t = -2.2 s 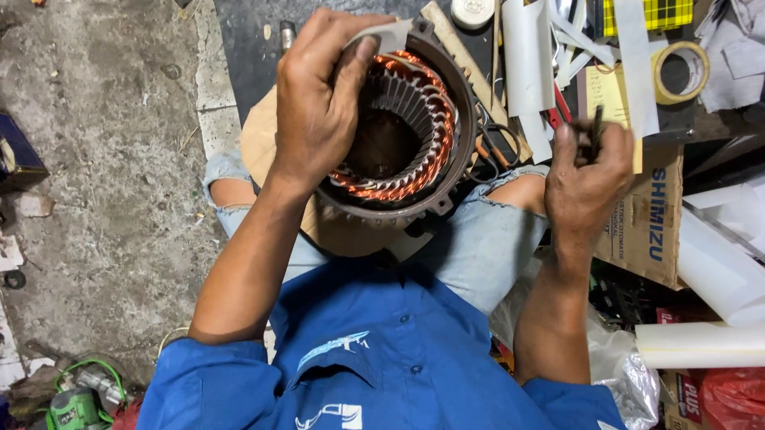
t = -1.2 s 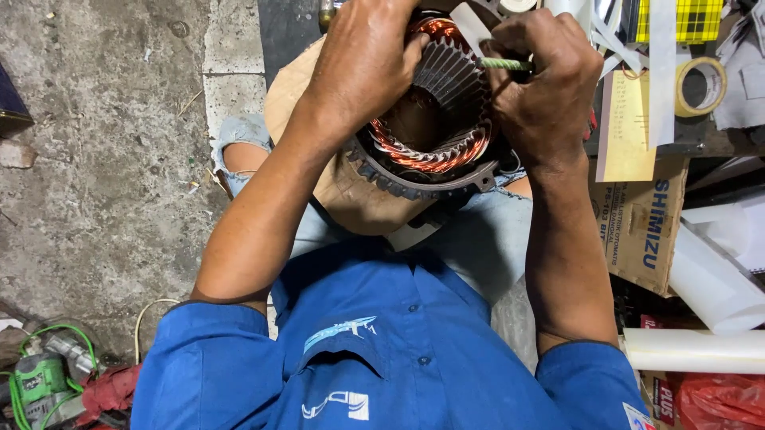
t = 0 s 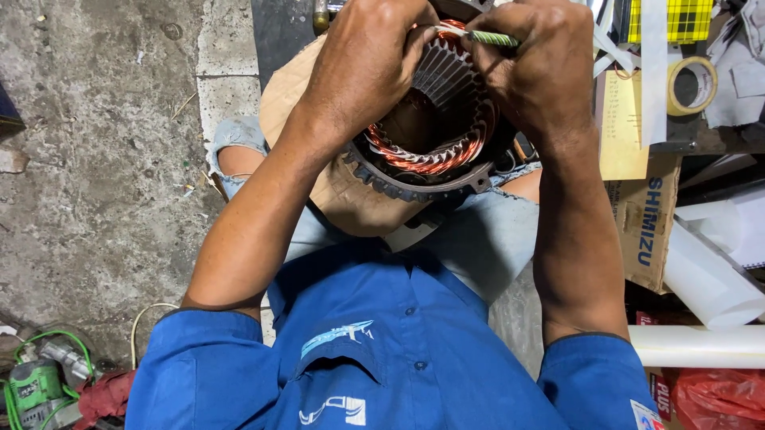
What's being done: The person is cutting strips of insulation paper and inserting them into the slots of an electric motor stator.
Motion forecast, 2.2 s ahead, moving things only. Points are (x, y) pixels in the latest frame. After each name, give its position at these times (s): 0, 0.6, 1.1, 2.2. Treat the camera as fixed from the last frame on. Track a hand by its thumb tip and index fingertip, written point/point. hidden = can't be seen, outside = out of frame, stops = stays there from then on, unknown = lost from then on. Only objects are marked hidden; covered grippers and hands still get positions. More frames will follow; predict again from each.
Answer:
green striped pencil: (493, 38) (479, 41) (477, 37) (467, 44)
left hand: (430, 30)/(425, 30) (424, 26)/(418, 25) (426, 31)/(424, 15) (407, 37)/(415, 10)
right hand: (466, 30)/(469, 29) (473, 43)/(469, 30) (474, 41)/(468, 28) (495, 36)/(461, 33)

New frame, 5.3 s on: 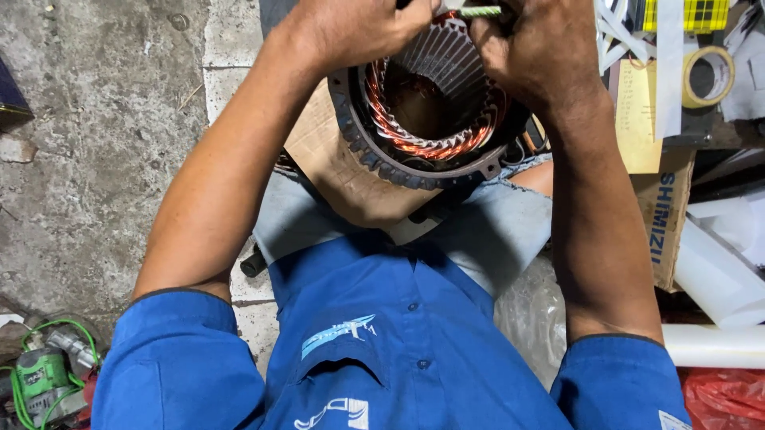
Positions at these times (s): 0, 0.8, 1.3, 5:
green striped pencil: (480, 11) (496, 29) (490, 33) (464, 38)
right hand: (481, 14)/outside (491, 26)/(472, 6) (503, 12)/(474, 15) (464, 70)/(470, 75)

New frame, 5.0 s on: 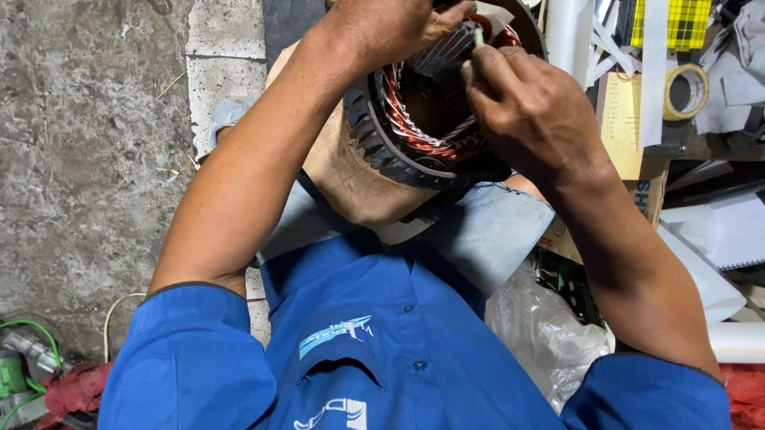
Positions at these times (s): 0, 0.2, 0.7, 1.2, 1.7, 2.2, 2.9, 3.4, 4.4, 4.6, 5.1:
small piece of white insulation paper: (493, 16) (491, 15) (489, 15) (490, 14) (489, 14) (489, 14) (481, 16) (477, 8) outside (452, 10) (526, 143)
green striped pencil: (479, 38) (483, 46) (477, 36) (474, 38) (464, 33) (492, 37) (636, 77) (609, 74) (561, 68) stops
large black scissors with orange-wrapped handle: (533, 136) (533, 136) (533, 136) (533, 136) (533, 136) (533, 136) (533, 136) (533, 136) (522, 156) (560, 180) (762, 259)
left hand: outside/(441, 8) outside/(448, 3) outside (456, 1)/(444, 3) outside/(445, 2) outside (455, 11)/outside unknown
right hand: (478, 70)/(482, 76) (488, 74)/(478, 66) (485, 69)/(472, 63) (482, 69)/(472, 65) (476, 62)/(459, 57) (492, 69)/(481, 60) (611, 56)/(614, 46) (542, 80)/(540, 101) (508, 178)/(517, 168) (515, 189)/(526, 184) (533, 238)/(551, 207)

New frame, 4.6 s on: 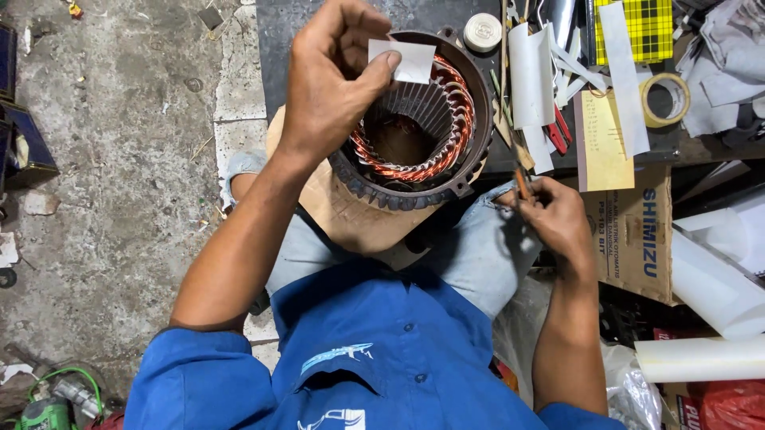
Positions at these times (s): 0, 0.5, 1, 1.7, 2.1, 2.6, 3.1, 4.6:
small piece of white insulation paper: (402, 61) (475, 154) (477, 203) (436, 164) (438, 168) (441, 164) (441, 163) (439, 171)
large black scissors with orange-wrapped handle: (522, 185) (584, 197) (579, 187) (464, 227) (460, 225) stops
left hand: (393, 60)/(384, 26) (458, 162)/(450, 136) (468, 219)/(474, 199) (438, 183)/(436, 169) (434, 187)/(437, 171) (439, 183)/(438, 168) (441, 181)/(439, 167) (432, 191)/(434, 145)
right hand: (508, 204)/(518, 200) (505, 238)/(522, 210) (500, 198)/(519, 193) (434, 247)/(463, 252) (434, 249)/(454, 255) (432, 246)/(456, 246) (435, 245)/(462, 248) (439, 250)/(452, 250)

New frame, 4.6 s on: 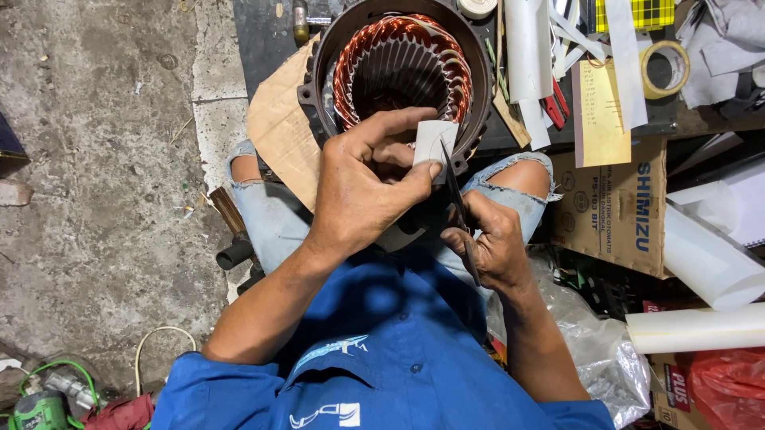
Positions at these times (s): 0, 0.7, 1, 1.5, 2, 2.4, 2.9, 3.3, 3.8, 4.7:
small piece of white insulation paper: (435, 146) (431, 162) (438, 170) (442, 174) (442, 172) (441, 170) (444, 176) (446, 177) (463, 181) (456, 199)
large black scissors with orange-wrapped handle: (458, 203) (456, 204) (459, 210) (461, 211) (460, 213) (458, 214) (460, 217) (463, 218) (475, 220) (548, 167)
left hand: (428, 169)/(429, 117) (425, 149)/(425, 149) (431, 157)/(429, 158) (435, 162)/(431, 163) (431, 162)/(430, 163) (430, 161)/(428, 161) (433, 170)/(431, 167) (437, 172)/(435, 169) (454, 175)/(451, 172) (453, 191)/(453, 185)
right hand: (437, 231)/(450, 229) (436, 237)/(445, 237) (442, 243)/(443, 235) (448, 244)/(444, 238) (440, 238)/(437, 233) (433, 234)/(435, 227) (433, 234)/(437, 226) (434, 233)/(446, 229) (443, 232)/(457, 231) (494, 201)/(494, 191)

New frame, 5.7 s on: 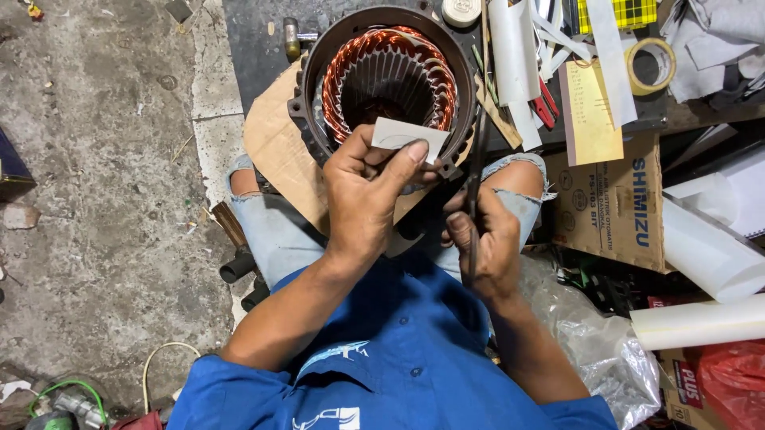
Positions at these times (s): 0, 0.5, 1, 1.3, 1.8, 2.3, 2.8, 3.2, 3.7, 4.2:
small piece of white insulation paper: (410, 137) (416, 137) (416, 139) (414, 139) (418, 137) (421, 139) (423, 137) (424, 142) (431, 163) (431, 170)
large black scissors with orange-wrapped handle: (475, 185) (449, 196) (450, 196) (449, 197) (454, 196) (457, 200) (458, 202) (456, 204) (457, 211) (457, 216)
left hand: (421, 149)/(409, 134) (429, 145)/(413, 134) (430, 145)/(413, 134) (424, 145)/(412, 138) (415, 142)/(415, 142) (420, 145)/(418, 137) (416, 147)/(417, 140) (415, 150)/(416, 145) (421, 169)/(425, 165) (419, 172)/(424, 165)
right hand: (447, 208)/(446, 205) (426, 218)/(436, 224) (426, 217)/(434, 225) (426, 217)/(436, 225) (428, 222)/(442, 230) (439, 225)/(454, 232) (438, 226)/(456, 235) (437, 228)/(457, 234) (439, 237)/(464, 240) (441, 237)/(465, 243)

